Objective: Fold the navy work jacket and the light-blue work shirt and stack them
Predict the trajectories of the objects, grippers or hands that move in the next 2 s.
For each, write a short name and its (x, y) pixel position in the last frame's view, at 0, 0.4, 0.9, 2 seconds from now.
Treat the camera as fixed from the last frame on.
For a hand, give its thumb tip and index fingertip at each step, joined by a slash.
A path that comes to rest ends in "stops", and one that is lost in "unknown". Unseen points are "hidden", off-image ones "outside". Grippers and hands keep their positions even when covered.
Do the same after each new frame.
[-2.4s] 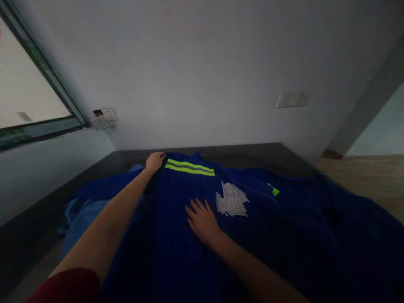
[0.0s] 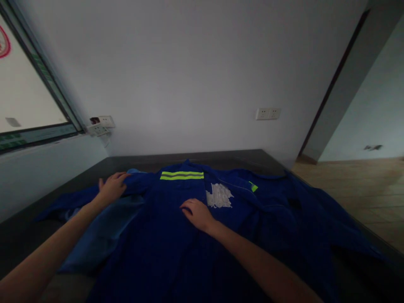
navy work jacket with reflective stripes: (218, 236) (218, 241) (224, 235) (223, 242)
left hand: (133, 182)/(141, 176) (210, 202)/(219, 193) (232, 199)/(235, 190) (233, 203)/(243, 197)
right hand: (185, 210)/(180, 209) (260, 212)/(254, 207) (302, 229)/(297, 229) outside

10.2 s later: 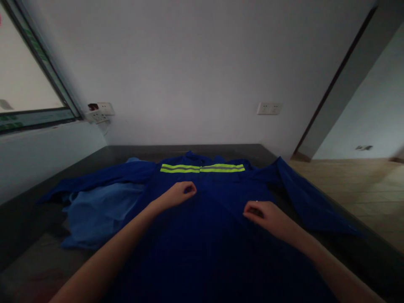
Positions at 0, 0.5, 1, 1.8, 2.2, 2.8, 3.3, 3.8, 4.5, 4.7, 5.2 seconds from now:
navy work jacket with reflective stripes: (208, 223) (203, 214) stops
left hand: (193, 193)/(196, 194) (192, 173)/(198, 169) (194, 173)/(199, 171) (201, 176)/(201, 174) (201, 175)/(201, 175) (202, 172)/(202, 173) (201, 173)/(201, 172) (199, 174)/(201, 173) (199, 173)/(200, 170) stops
right hand: (244, 214)/(246, 219) (203, 174)/(202, 174) (207, 175)/(204, 172) (206, 173)/(205, 172) (205, 171)/(204, 172) (206, 168)/(205, 170) (206, 169)/(203, 172) (204, 173)/(202, 173) stops

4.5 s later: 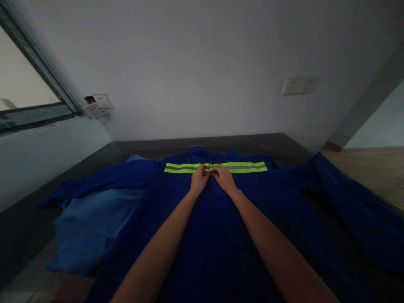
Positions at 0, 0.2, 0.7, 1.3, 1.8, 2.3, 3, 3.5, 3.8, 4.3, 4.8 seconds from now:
navy work jacket with reflective stripes: (215, 224) (214, 223) (215, 224) (215, 225) (215, 226) (216, 225) (216, 225) (217, 225) (215, 226) (218, 235) (217, 238)
left hand: (209, 174)/(209, 169) (209, 175)/(210, 169) (209, 176)/(211, 169) (212, 175)/(211, 168) (210, 174)/(209, 167) (208, 172)/(209, 167) (209, 175)/(210, 170) (204, 175)/(206, 170) (207, 175)/(206, 170) (209, 192)/(216, 189) (209, 201)/(214, 196)
right hand: (213, 173)/(211, 173) (214, 173)/(212, 174) (213, 171)/(213, 172) (213, 169)/(214, 170) (212, 170)/(213, 171) (215, 170)/(214, 170) (214, 173)/(216, 173) (214, 173)/(217, 173) (216, 170)/(216, 171) (217, 203)/(217, 198) (221, 202)/(219, 196)

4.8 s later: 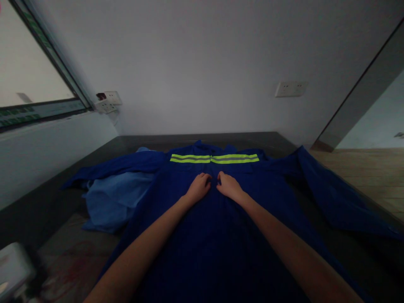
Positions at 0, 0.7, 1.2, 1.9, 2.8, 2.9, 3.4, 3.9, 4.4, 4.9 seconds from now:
right hand: (219, 185)/(217, 180) (219, 182)/(215, 180) (221, 180)/(217, 178) (218, 185)/(215, 179) (218, 180)/(213, 179) (218, 181)/(213, 179) (218, 181)/(212, 179) (216, 177)/(211, 178) (217, 181)/(215, 180) (215, 182)/(213, 181)

